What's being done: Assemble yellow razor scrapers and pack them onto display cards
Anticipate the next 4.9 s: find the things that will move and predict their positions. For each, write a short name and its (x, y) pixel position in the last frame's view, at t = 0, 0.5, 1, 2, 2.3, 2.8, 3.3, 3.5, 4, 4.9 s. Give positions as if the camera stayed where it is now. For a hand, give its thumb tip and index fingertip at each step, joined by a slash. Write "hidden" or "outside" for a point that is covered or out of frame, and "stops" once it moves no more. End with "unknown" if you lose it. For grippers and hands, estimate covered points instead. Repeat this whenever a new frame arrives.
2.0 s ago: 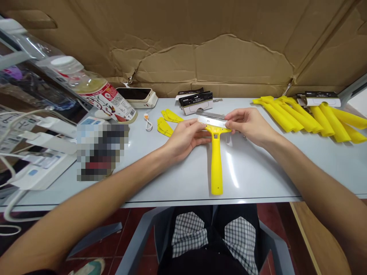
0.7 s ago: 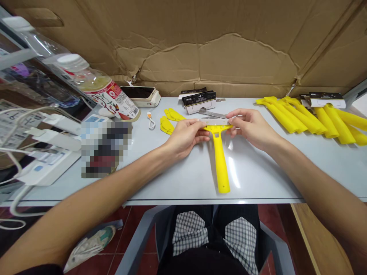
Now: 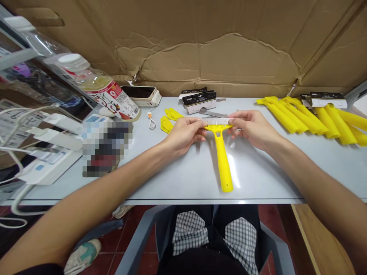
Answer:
yellow plastic clamp plate: hidden hidden hidden (198, 118) (195, 109) (218, 120) (218, 122) (218, 123) (218, 124) (217, 127)
left hand: (208, 124)/(209, 126) (209, 124)/(209, 128) (211, 124)/(209, 127) (194, 121)/(199, 120) (194, 111)/(199, 112) (212, 128)/(210, 119) (212, 121)/(208, 119) (214, 124)/(207, 121) (211, 126)/(212, 121) (211, 128)/(211, 123)
right hand: (225, 122)/(228, 120) (227, 124)/(231, 116) (226, 125)/(228, 126) (229, 121)/(232, 124) (230, 122)/(231, 124) (228, 122)/(229, 125) (226, 125)/(226, 126) stops

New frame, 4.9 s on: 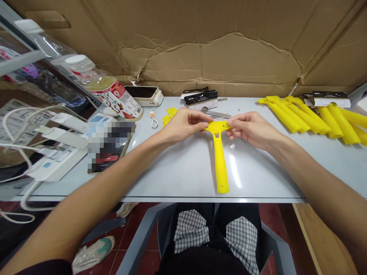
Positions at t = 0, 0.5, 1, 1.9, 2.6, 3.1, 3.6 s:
left hand: (212, 127)/(213, 123) (210, 118)/(209, 124) (209, 120)/(211, 125) (208, 119)/(210, 126) (210, 124)/(209, 127) stops
right hand: (222, 123)/(226, 126) (228, 122)/(230, 121) (227, 123)/(230, 121) (230, 123)/(231, 115) (230, 125)/(233, 118) (229, 124)/(235, 117) (227, 127)/(233, 118)

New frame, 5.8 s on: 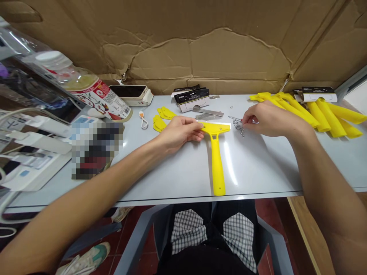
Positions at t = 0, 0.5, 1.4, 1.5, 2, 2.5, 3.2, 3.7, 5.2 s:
yellow scraper handle: (217, 159) (224, 171) (223, 166) (223, 165) (210, 156) (202, 154) (191, 149) (188, 148) (192, 151)
steel razor blade: (216, 122) (215, 123) (214, 126) (214, 124) hidden hidden hidden (213, 110) (211, 113)
yellow plastic clamp plate: (215, 128) (220, 137) (218, 133) (218, 132) (218, 126) (217, 127) (213, 123) (210, 117) (209, 121)
small metal fastener: hidden (213, 132) (209, 132) (209, 131) (211, 123) hidden hidden hidden hidden
left hand: (204, 125)/(205, 129) (213, 132)/(212, 138) (211, 129)/(210, 135) (211, 128)/(210, 134) (218, 137)/(208, 117) (214, 147)/(216, 134) (211, 137)/(214, 128) (208, 134)/(204, 134) (210, 136)/(206, 139)
right hand: (244, 128)/(246, 129) (216, 132)/(215, 134) (217, 133)/(216, 125) (217, 132)/(217, 123) (216, 126)/(223, 118) (210, 128)/(224, 118) (222, 97)/(227, 111) (239, 111)/(243, 112) (224, 128)/(223, 132)

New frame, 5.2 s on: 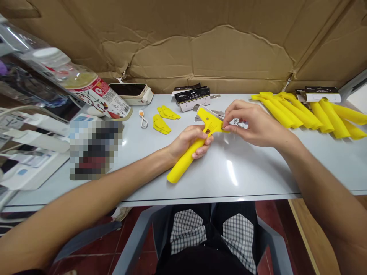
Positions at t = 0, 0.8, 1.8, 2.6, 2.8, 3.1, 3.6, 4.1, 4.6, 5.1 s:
yellow scraper handle: (192, 151) (192, 151) (189, 143) (190, 144) (190, 145) stops
steel razor blade: (212, 112) (212, 113) (203, 104) (205, 106) (205, 106) hidden hidden hidden hidden hidden
yellow plastic clamp plate: (210, 121) (210, 120) (202, 111) (204, 113) stops
small metal screw: (222, 127) (221, 127) (213, 114) (213, 117) (214, 117) (214, 118) stops
left hand: (211, 136)/(207, 139) (211, 138)/(208, 139) (201, 126)/(197, 123) (204, 128)/(201, 129) (204, 128)/(201, 129) (205, 129)/(202, 132) stops
right hand: (225, 128)/(224, 132) (220, 127)/(223, 121) (246, 121)/(243, 119) (241, 125)/(237, 122) (241, 125)/(237, 123) (244, 124)/(236, 123) (243, 120)/(237, 116) (237, 118)/(235, 114) (241, 116)/(239, 109) (240, 118)/(238, 109)

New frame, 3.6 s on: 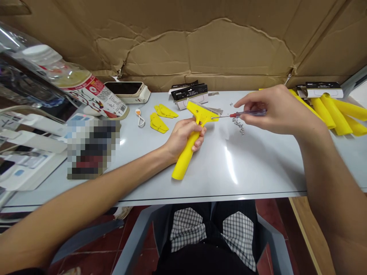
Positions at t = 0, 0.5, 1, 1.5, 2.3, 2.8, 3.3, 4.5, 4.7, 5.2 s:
right hand: (241, 118)/(235, 114) (235, 115)/(233, 111) (239, 114)/(236, 106) (238, 116)/(236, 106) (243, 110)/(245, 111) (241, 111)/(242, 111) (240, 113)/(239, 111) (236, 111)/(241, 116) (238, 118)/(237, 112) (237, 112)/(237, 114)

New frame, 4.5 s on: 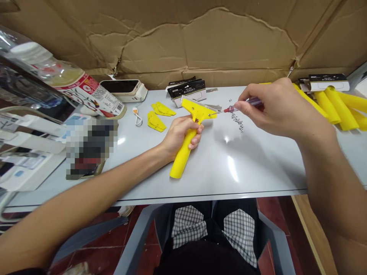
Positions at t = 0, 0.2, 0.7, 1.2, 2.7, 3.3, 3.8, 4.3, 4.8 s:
yellow scraper handle: (186, 144) (186, 143) (187, 144) (186, 143) (200, 142) (201, 145) stops
yellow plastic clamp plate: (198, 110) (198, 110) (199, 110) (198, 110) (202, 107) (206, 111) stops
small clear-handled screwdriver: (236, 107) (235, 108) (237, 106) (235, 107) (247, 106) (251, 107) (247, 110) (242, 113) (242, 113)
left hand: (201, 128)/(195, 128) (201, 127)/(195, 128) (201, 127)/(196, 128) (201, 127)/(195, 126) (211, 122)/(203, 116) (216, 126)/(209, 124) (216, 127)/(209, 124) (217, 127)/(209, 125) (218, 132)/(210, 124)
right hand: (234, 107)/(240, 111) (237, 114)/(236, 107) (235, 107)/(236, 109) (234, 107)/(239, 111) (254, 109)/(249, 107) (256, 113)/(251, 108) (251, 110)/(248, 106) (242, 118)/(238, 121) (241, 120)/(241, 122)

